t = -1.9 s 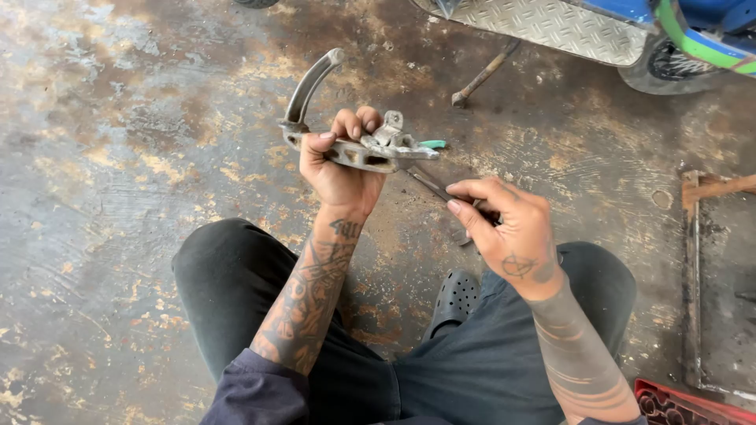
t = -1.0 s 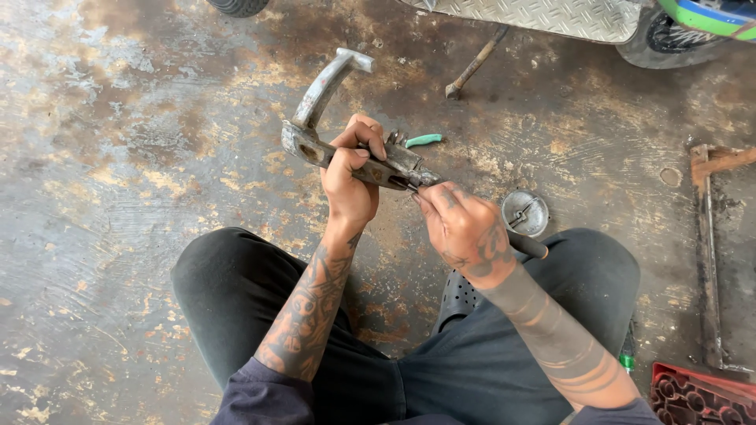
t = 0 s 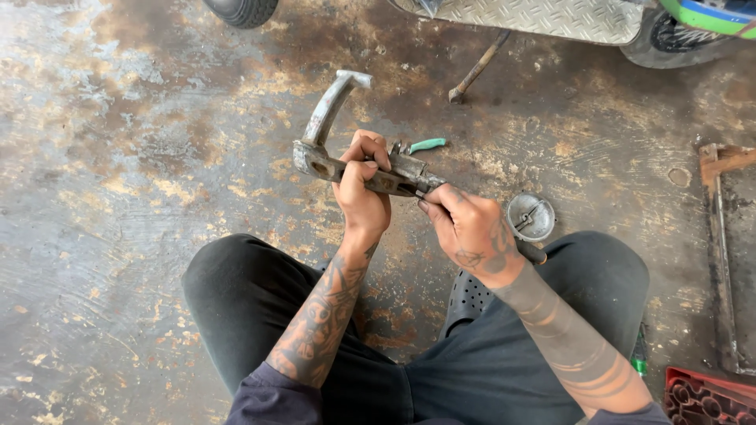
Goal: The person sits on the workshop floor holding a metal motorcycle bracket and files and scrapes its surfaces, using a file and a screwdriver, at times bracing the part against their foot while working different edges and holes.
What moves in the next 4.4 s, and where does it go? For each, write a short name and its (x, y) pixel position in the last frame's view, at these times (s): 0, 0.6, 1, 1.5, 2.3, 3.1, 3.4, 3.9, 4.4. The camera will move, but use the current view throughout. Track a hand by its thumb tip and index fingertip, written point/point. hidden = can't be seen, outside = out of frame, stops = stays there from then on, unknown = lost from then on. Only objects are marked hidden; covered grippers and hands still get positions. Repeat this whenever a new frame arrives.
metal brake pedal bracket: (380, 181) (376, 184) (373, 177) (371, 180) (363, 176) (371, 176) (390, 181) (375, 176) (389, 184)
thin file with black and orange handle: (472, 220) (449, 205) (444, 209) (492, 239) (475, 220) (453, 209) (469, 226) (453, 210) (456, 210)
left hand: (375, 169)/(380, 173) (368, 169)/(370, 177) (359, 162)/(367, 171) (368, 163)/(374, 171) (346, 160)/(355, 167) (359, 160)/(359, 168) (385, 167)/(385, 173) (367, 161)/(367, 170) (384, 175)/(383, 179)
right hand: (425, 202)/(428, 208) (427, 198)/(429, 202) (419, 204)/(420, 208) (431, 204)/(436, 210) (448, 205)/(444, 212) (432, 202)/(430, 207) stops

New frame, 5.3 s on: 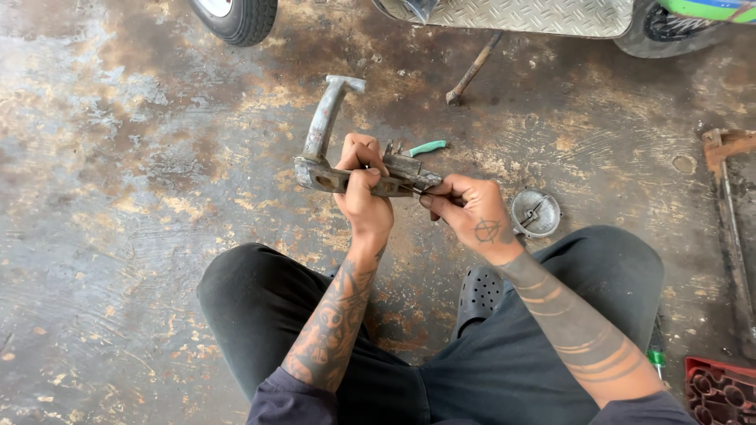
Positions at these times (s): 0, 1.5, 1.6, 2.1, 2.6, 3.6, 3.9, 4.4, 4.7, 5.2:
metal brake pedal bracket: (385, 184) (381, 187) (392, 186) (349, 182) (338, 176) (349, 162) (320, 176) (337, 183) (348, 187) (378, 185)
thin file with black and orange handle: (454, 199) (496, 237) (488, 239) (490, 206) (512, 195) (475, 226) (464, 215) (439, 229) (435, 238) (449, 221)
left hand: (378, 175)/(379, 181) (375, 182)/(378, 185) (386, 184)/(388, 187) (332, 172)/(339, 175) (324, 162)/(328, 168) (377, 163)/(369, 171) (301, 152)/(306, 168) (327, 157)/(334, 174) (337, 161)/(344, 178) (370, 161)/(367, 173)
right hand: (422, 197)/(425, 202) (443, 205)/(444, 209) (430, 201)/(429, 202) (464, 205)/(456, 202) (480, 180)/(480, 178) (438, 211)/(428, 219) (452, 207)/(437, 202) (427, 221)/(410, 217) (420, 222)/(407, 224) (428, 210)/(420, 216)

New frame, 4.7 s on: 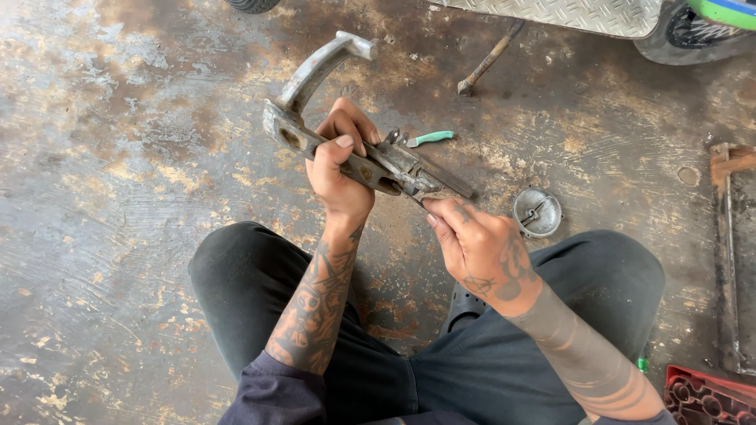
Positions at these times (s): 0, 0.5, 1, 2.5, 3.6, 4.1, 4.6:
metal brake pedal bracket: (361, 169) (391, 169) (386, 169) (372, 168) (390, 173) (389, 173) (375, 170)
thin file with black and orange handle: (449, 229) (464, 212) (502, 240) (465, 209) (509, 229) (517, 227) (522, 226)
left hand: (352, 141)/(358, 159) (386, 143)/(381, 156) (374, 139)/(374, 154) (349, 148)/(353, 164) (376, 150)/(371, 164) (378, 149)/(371, 163) (365, 146)/(364, 163)
right hand: (434, 211)/(420, 212) (443, 199)/(434, 205) (455, 205)/(447, 204) (453, 189)/(441, 196) (461, 191)/(452, 201) (469, 192)/(458, 196) (470, 195)/(456, 205)

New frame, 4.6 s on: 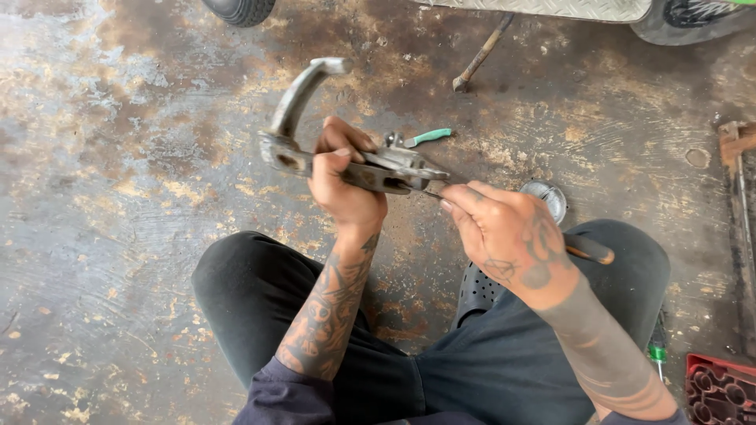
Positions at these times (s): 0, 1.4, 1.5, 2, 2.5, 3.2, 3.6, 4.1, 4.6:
metal brake pedal bracket: (361, 175) (380, 173) (369, 170) (382, 173) (382, 172) (387, 171) (355, 172) (367, 178) (390, 179)
thin file with black and orange handle: (510, 222) (501, 220) (475, 213) (476, 213) (515, 222) (501, 218) (462, 204) (457, 208) (478, 208)
left hand: (349, 151)/(350, 168) (369, 150)/(366, 164) (353, 146)/(352, 164) (366, 148)/(362, 163) (372, 149)/(363, 162) (376, 153)/(366, 169) (340, 153)/(335, 169) (348, 157)/(344, 176) (379, 164)/(368, 175)
right hand: (457, 194)/(444, 204) (455, 184)/(440, 198) (443, 185)/(433, 200) (448, 187)/(440, 195) (470, 189)/(450, 201) (459, 184)/(444, 193) (443, 185)/(429, 197) (435, 188)/(426, 197) (452, 190)/(441, 201)

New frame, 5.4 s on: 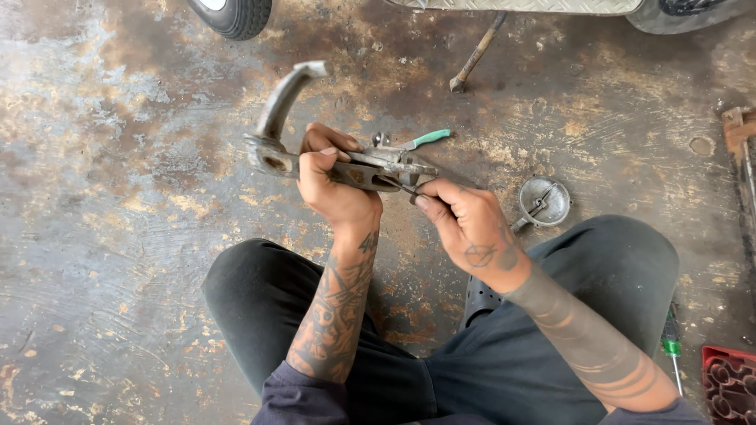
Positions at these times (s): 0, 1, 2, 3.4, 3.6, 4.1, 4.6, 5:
metal brake pedal bracket: (350, 175) (359, 183) (407, 173) (400, 153) (427, 125) (470, 96) (479, 108) (484, 109)
thin file with black and orange handle: (446, 208) (428, 243) (484, 221) (475, 183) (456, 217) (503, 168) (507, 170) (494, 176)
left hand: (332, 153)/(332, 171) (345, 161)/(352, 169) (313, 132)/(382, 92) (294, 122)/(370, 73) (368, 132)/(388, 119) (452, 203)/(468, 154) (443, 212)/(472, 143) (444, 220)/(476, 151)
right hand: (427, 196)/(417, 208) (425, 175)/(390, 189) (426, 210)/(434, 151) (425, 180)/(428, 136) (477, 141)/(444, 155) (515, 124)/(468, 139) (494, 155)/(514, 103) (509, 135)/(524, 100)

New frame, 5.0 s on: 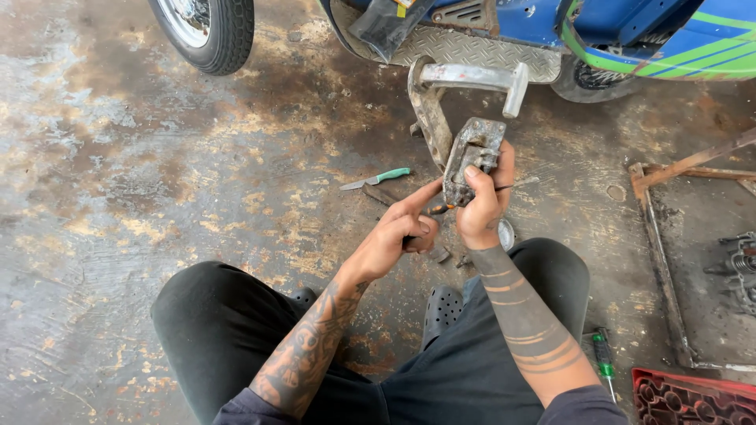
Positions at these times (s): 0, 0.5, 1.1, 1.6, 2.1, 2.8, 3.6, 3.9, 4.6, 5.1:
metal brake pedal bracket: (455, 144) (433, 146) (455, 127) (406, 160) (397, 173) (405, 166) (407, 157) (385, 188) (397, 163) (403, 158)
thin file with black and orange handle: (463, 202) (471, 197) (450, 206) (454, 197) (440, 211) (439, 212) (441, 217) (436, 205) (436, 212) (442, 209)
left hand: (421, 233)/(448, 176) (400, 220)/(438, 171) (448, 275)/(423, 279) (427, 256)/(409, 249) (419, 282)/(411, 270) (422, 276)/(403, 268) (423, 255)/(400, 256) (421, 272)/(411, 266) (415, 259)/(396, 262) (412, 255)/(396, 248)
right hand: (476, 166)/(487, 138) (442, 172)/(458, 147) (490, 148)/(458, 162) (432, 176)/(435, 157) (416, 183)/(420, 172) (428, 172)/(428, 175) (436, 171)/(434, 172) (400, 192)/(407, 183) (425, 171)/(416, 187) (436, 173)/(412, 184)

